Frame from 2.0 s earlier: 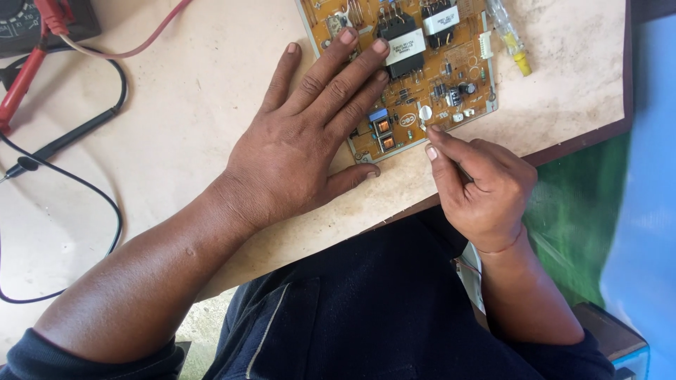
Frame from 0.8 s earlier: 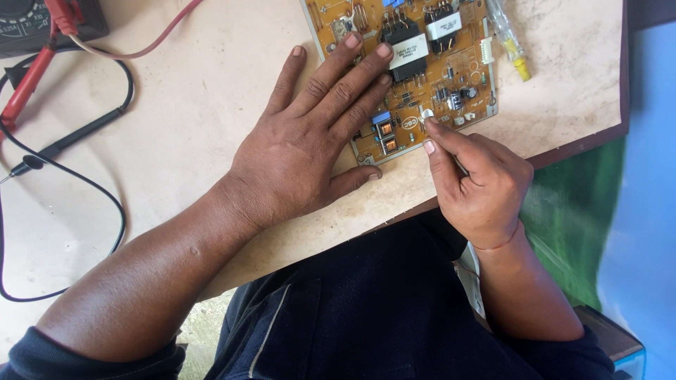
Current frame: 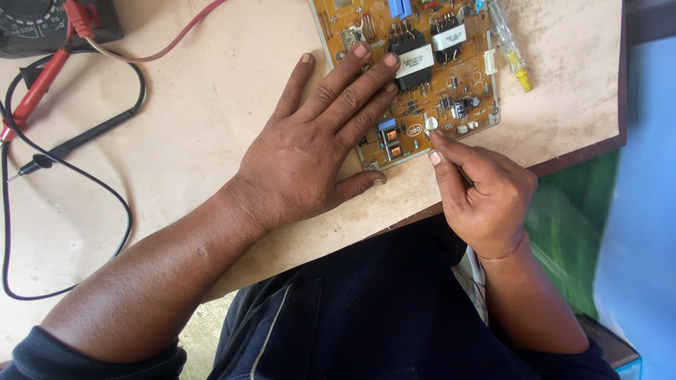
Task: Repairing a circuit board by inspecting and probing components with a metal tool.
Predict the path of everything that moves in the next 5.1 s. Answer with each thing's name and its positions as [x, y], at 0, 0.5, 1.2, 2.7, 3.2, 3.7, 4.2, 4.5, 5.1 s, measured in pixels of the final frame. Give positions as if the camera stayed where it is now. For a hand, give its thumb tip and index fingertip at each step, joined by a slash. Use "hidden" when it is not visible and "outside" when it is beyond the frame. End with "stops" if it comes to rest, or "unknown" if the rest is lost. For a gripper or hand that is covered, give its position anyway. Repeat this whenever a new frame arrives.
right hand: [438, 151]/[441, 138] [437, 148]/[442, 137] [441, 153]/[444, 141] [445, 156]/[446, 141] [447, 161]/[446, 145] [444, 153]/[447, 139] [442, 148]/[440, 131] [446, 147]/[441, 127] [447, 160]/[440, 133]

